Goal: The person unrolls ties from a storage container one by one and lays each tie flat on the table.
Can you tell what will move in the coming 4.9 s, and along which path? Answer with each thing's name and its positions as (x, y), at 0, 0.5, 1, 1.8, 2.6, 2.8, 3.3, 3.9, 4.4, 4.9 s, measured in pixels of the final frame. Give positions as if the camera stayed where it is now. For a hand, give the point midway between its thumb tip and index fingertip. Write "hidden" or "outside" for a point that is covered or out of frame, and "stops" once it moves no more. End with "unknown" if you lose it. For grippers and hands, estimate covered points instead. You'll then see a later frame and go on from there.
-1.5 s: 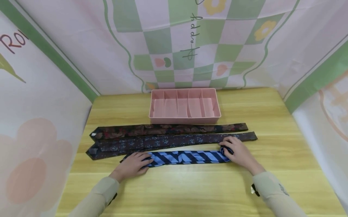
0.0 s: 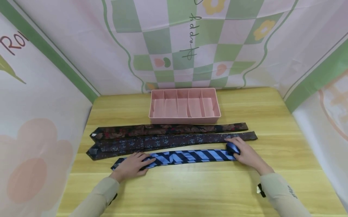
left hand: (160, 165) (157, 165) (157, 164) (155, 163) (154, 162) (153, 162) (153, 163) (151, 163) (149, 163) (148, 163)
right hand: (237, 147) (240, 147) (243, 146) (249, 145) (255, 146) (256, 146) (262, 145) (263, 146) (266, 146) (268, 143)

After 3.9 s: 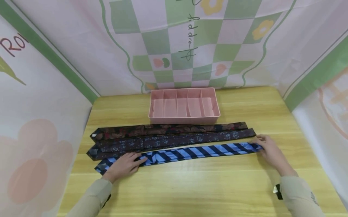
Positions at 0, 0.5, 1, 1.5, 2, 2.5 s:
right hand: (263, 146) (265, 145) (268, 143) (270, 141) (271, 140) unknown

